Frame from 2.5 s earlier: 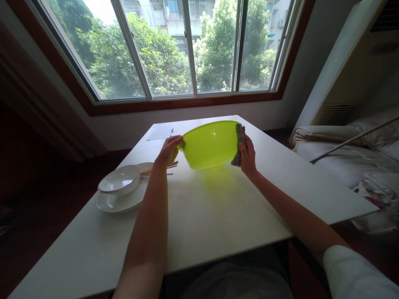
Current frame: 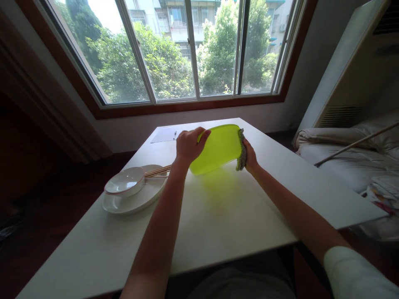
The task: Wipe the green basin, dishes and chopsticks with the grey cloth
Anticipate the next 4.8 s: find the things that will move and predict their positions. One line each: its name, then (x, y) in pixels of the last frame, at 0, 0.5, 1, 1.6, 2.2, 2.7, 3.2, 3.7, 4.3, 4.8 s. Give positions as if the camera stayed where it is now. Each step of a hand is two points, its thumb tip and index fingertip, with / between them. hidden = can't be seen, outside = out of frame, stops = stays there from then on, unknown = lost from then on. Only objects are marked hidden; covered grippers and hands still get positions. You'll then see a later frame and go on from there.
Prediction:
green plastic basin: (216, 149) (211, 153) (211, 154) (218, 145) (214, 142) (214, 143) (212, 142) (214, 145) (204, 141) (206, 121)
grey cloth: (241, 150) (229, 147) (225, 146) (249, 149) (248, 150) (246, 143) (244, 141) (219, 140) (229, 132) (242, 141)
left hand: (210, 131)/(206, 138) (214, 131)/(209, 142) (212, 132)/(206, 143) (191, 137)/(186, 144) (181, 136)/(184, 136) (180, 140)/(185, 142) (178, 138)/(187, 139) (186, 139)/(189, 141) (171, 138)/(179, 136) (174, 130)/(185, 125)
right hand: (244, 139)/(236, 139) (221, 154)/(219, 139) (219, 158)/(217, 143) (251, 139)/(242, 136) (250, 139)/(241, 134) (249, 139)/(244, 131) (247, 138)/(243, 128) (205, 153)/(198, 138) (230, 131)/(226, 119) (245, 139)/(243, 127)

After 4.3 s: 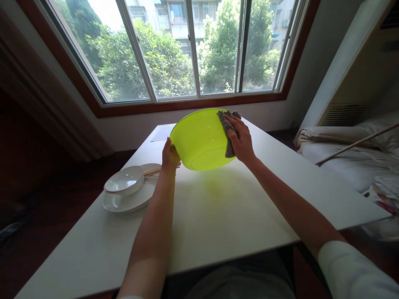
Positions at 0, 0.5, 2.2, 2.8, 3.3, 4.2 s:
green plastic basin: (203, 140) (205, 120) hidden (205, 139) (213, 144) (210, 139)
grey cloth: (229, 130) (242, 140) (220, 140) (222, 124) (211, 126) (195, 139)
left hand: (169, 137)/(178, 135) (172, 129)/(184, 124) unknown
right hand: (229, 129)/(225, 117) (245, 138)/(243, 126) (211, 153)/(207, 138) (208, 126)/(209, 112) (197, 132)/(193, 120) (194, 145)/(188, 135)

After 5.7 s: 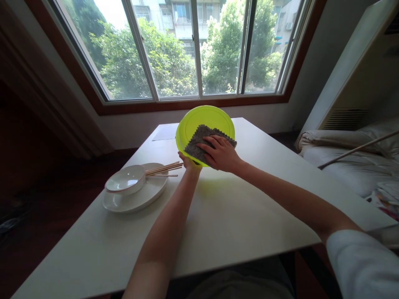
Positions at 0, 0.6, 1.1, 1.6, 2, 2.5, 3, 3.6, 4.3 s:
green plastic basin: (205, 135) (205, 133) (216, 139) (206, 136) (206, 132) (218, 136) (222, 154) (214, 151) (214, 140)
grey cloth: (208, 144) (220, 135) (211, 130) (226, 146) (251, 174) (257, 174) stops
left hand: (179, 152)/(191, 142) (179, 149)/(191, 141) (185, 148)/(194, 140) (179, 146)/(190, 142) (174, 144)/(181, 140) (180, 136)/(196, 131) (188, 136)/(195, 137) (185, 142)/(184, 137) (185, 138)/(181, 135)
right hand: (206, 154)/(200, 144) (217, 144)/(212, 133) (201, 136)/(195, 126) (225, 148)/(221, 144) (244, 164)/(244, 164) (249, 149)/(245, 149) (261, 145)/(255, 142) (252, 152)/(247, 143) (235, 160)/(236, 156)

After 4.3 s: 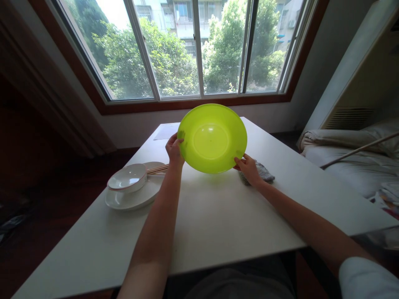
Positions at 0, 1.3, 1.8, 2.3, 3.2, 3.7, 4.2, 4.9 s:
green plastic basin: (212, 139) (253, 133) stops
large white plate: (136, 189) (136, 189) (136, 189) (136, 189) (136, 189) (141, 187) (157, 184) (200, 176)
white bowl with pink rim: (130, 187) (130, 187) (130, 187) (130, 187) (130, 187) (132, 186) (149, 181) (194, 174)
small white dish: (127, 177) (127, 177) (127, 177) (127, 177) (127, 177) (130, 175) (148, 171) (192, 164)
bunch of wooden chopsticks: (159, 169) (159, 169) (159, 169) (159, 169) (159, 169) (169, 165) (185, 165) (225, 161)
left hand: (184, 137)/(180, 134) (202, 146)/(201, 148) (202, 149)/(202, 151) (202, 150)/(202, 153) unknown
right hand: (234, 158)/(235, 154) (274, 135)/(273, 135) unknown

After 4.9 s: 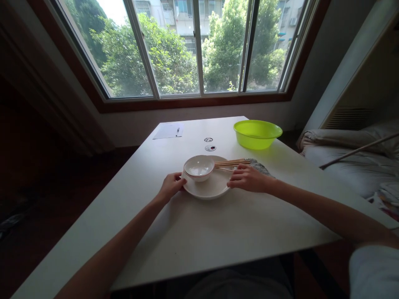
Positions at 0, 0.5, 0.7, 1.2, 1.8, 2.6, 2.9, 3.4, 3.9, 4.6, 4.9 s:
bunch of wooden chopsticks: (232, 163) (235, 162) (234, 162) (231, 163) (228, 149) (210, 190) (207, 194) (186, 181) (153, 198) (152, 192) (152, 192)
left hand: (188, 181)/(189, 179) (194, 181)/(193, 180) (192, 180)/(189, 183) (181, 170)/(180, 172) (191, 166)/(193, 169) (211, 179)/(210, 177) (208, 176)/(208, 182) (184, 160)/(184, 168) (165, 182)/(159, 188) (159, 179)/(155, 178) (161, 179)/(153, 178)
right hand: (231, 184)/(229, 187) (237, 182)/(232, 185) (237, 183)/(231, 181) (230, 169)/(232, 164) (238, 160)/(240, 165) (213, 185)/(209, 201) (211, 188)/(210, 207) (212, 190)/(203, 196) (225, 171)/(222, 174) (230, 171)/(226, 173) (230, 171)/(226, 172)

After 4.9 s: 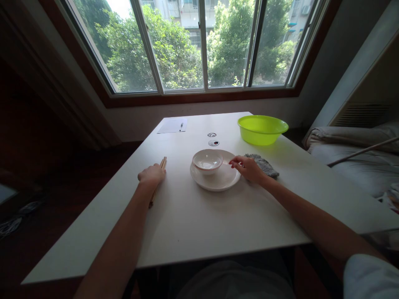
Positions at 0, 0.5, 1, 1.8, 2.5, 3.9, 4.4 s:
small white dish: (208, 160) (208, 160) (209, 160) (208, 159) (216, 155) (213, 143) (214, 144)
left hand: (165, 170)/(158, 169) (187, 161)/(188, 158) (202, 171)/(207, 172) (200, 167)/(203, 167) (206, 169)/(211, 166) (208, 141)/(208, 146) (211, 141)/(208, 148)
right hand: (233, 164)/(229, 165) (221, 166)/(216, 163) (218, 169)/(214, 169) (224, 169)/(217, 168) (229, 156)/(225, 155) (221, 143)/(221, 143) (223, 146)/(222, 148)

